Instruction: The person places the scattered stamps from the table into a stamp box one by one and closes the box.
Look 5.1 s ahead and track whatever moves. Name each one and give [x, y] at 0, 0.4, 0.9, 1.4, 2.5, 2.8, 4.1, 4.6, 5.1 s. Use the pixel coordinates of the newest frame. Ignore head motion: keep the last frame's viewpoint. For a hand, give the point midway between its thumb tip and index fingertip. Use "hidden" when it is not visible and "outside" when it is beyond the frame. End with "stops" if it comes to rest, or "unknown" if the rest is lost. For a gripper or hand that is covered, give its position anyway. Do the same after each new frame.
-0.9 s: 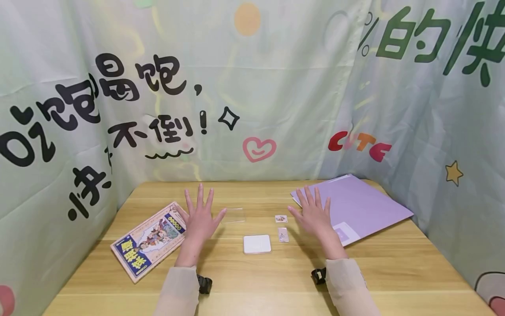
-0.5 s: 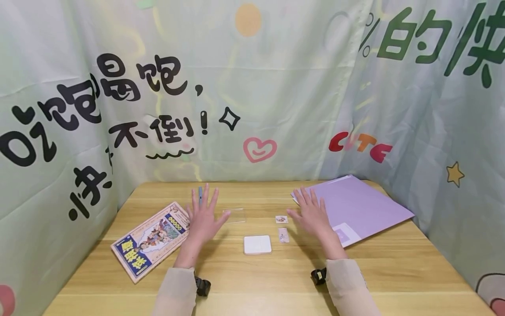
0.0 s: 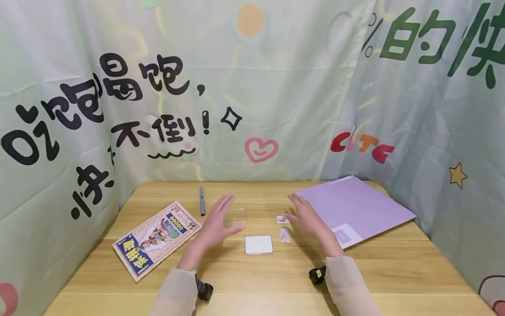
left hand: [243, 212] [249, 224] [253, 237] [253, 246] stops
right hand: [291, 205] [289, 210] [289, 219] [290, 219] [289, 219] [291, 220] [291, 218] [289, 218] [283, 220]

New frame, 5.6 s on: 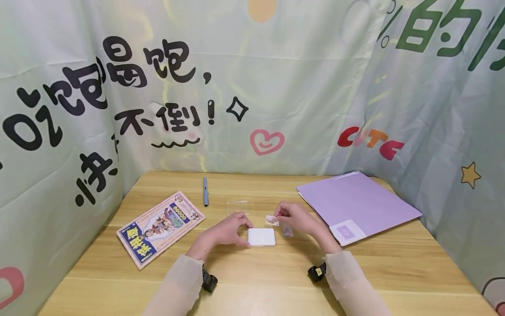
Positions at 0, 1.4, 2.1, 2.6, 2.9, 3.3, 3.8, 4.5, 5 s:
white stamp with orange picture: [272, 220] [257, 233] stops
right hand: [280, 220] [265, 231] [264, 232] [264, 232] [263, 233] [264, 232] [265, 232] [281, 226] [294, 227]

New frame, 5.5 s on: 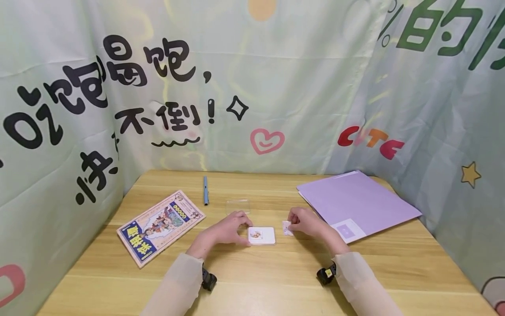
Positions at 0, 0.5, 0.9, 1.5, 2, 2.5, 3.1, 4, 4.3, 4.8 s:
pale purple stamp: [287, 228] [287, 229] [287, 230] [286, 229] [284, 229] [277, 229] [270, 231] stops
right hand: [294, 226] [294, 226] [293, 226] [293, 224] [293, 224] [285, 225] [278, 227] stops

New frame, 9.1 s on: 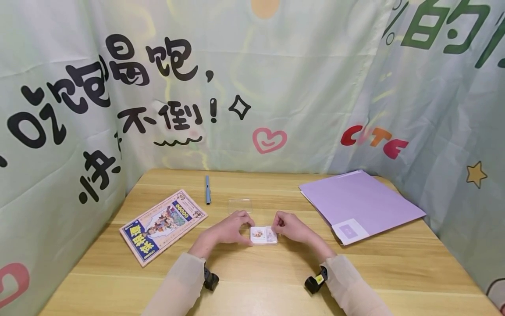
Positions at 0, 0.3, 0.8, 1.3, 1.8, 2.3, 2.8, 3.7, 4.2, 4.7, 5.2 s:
clear plastic box lid: [240, 205] [240, 205] [240, 205] [240, 205] [240, 205] [240, 205] [240, 205] [242, 210] [247, 211] [256, 220] [261, 232]
left hand: [258, 236] [258, 237] [258, 237] [258, 237] [257, 237] [248, 213] [239, 206] [242, 212] [245, 213] [254, 223] [259, 234]
right hand: [278, 228] [278, 229] [278, 229] [277, 229] [278, 226] [273, 212] [261, 208] [253, 212] [257, 213] [267, 223] [273, 234]

